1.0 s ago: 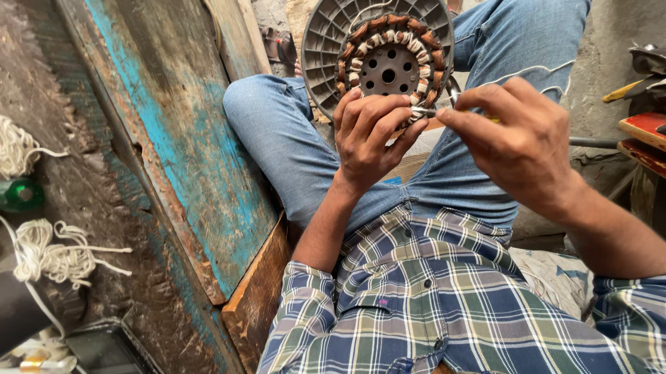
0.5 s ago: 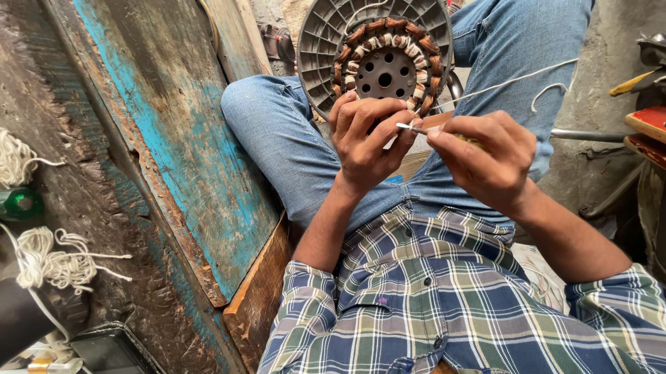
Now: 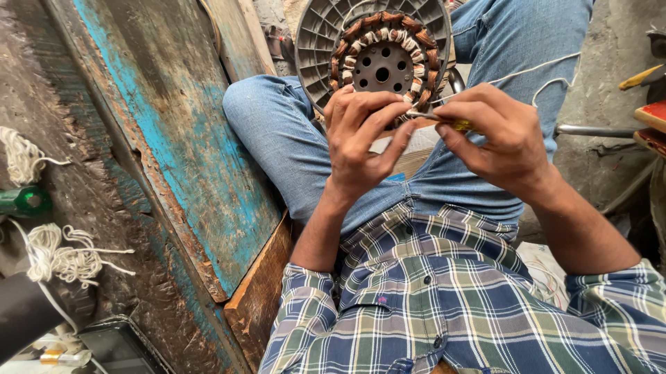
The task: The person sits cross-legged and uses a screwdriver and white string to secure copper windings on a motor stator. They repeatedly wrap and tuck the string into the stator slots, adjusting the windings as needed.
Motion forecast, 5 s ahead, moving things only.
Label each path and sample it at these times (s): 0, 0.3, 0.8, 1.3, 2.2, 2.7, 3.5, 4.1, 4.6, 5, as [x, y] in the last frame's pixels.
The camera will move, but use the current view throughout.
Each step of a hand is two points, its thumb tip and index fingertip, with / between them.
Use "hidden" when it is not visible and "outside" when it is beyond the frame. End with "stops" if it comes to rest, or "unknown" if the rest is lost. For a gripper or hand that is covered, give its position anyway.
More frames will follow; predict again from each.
yellow-handled screwdriver: [454, 124] [456, 100] [448, 136] [443, 133] [476, 176] outside [528, 154] [550, 67] [462, 121] [445, 121]
length of white string: [510, 76] [550, 62] [502, 78] [503, 79] [436, 144] [533, 95] [461, 131] [353, 58] stops
left hand: [409, 122]/[403, 110] [405, 117]/[403, 111] [404, 114]/[401, 112] [402, 113]/[392, 102] [405, 117]/[405, 105] [407, 114]/[405, 95] [422, 145]/[413, 130] [236, 21]/outside [415, 129]/[403, 108] [415, 127]/[379, 103]
right hand: [438, 125]/[441, 109] [443, 99]/[448, 84] [428, 124]/[433, 109] [418, 123]/[422, 112] [460, 201]/[479, 184] outside [507, 190]/[504, 180] [512, 60]/[541, 6] [448, 123]/[450, 104] [423, 122]/[415, 102]

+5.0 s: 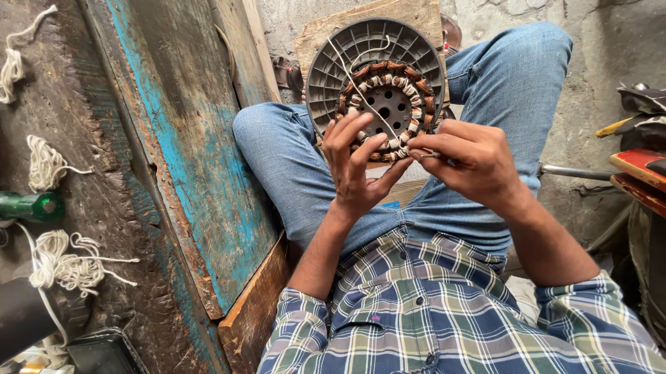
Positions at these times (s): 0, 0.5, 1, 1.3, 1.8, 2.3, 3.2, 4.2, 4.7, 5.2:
yellow-handled screwdriver: [439, 156] [403, 154] [427, 156] [413, 155] [445, 163] [424, 162] [405, 156] [424, 148] [423, 150] [429, 192]
right hand: [419, 156]/[413, 137] [409, 154]/[416, 135] [420, 159]/[417, 138] [413, 161]/[407, 144] [424, 161]/[430, 151] [413, 158]/[413, 148] [411, 159]/[408, 141] [424, 156]/[420, 136] [418, 157]/[421, 140] [426, 192]/[424, 181]

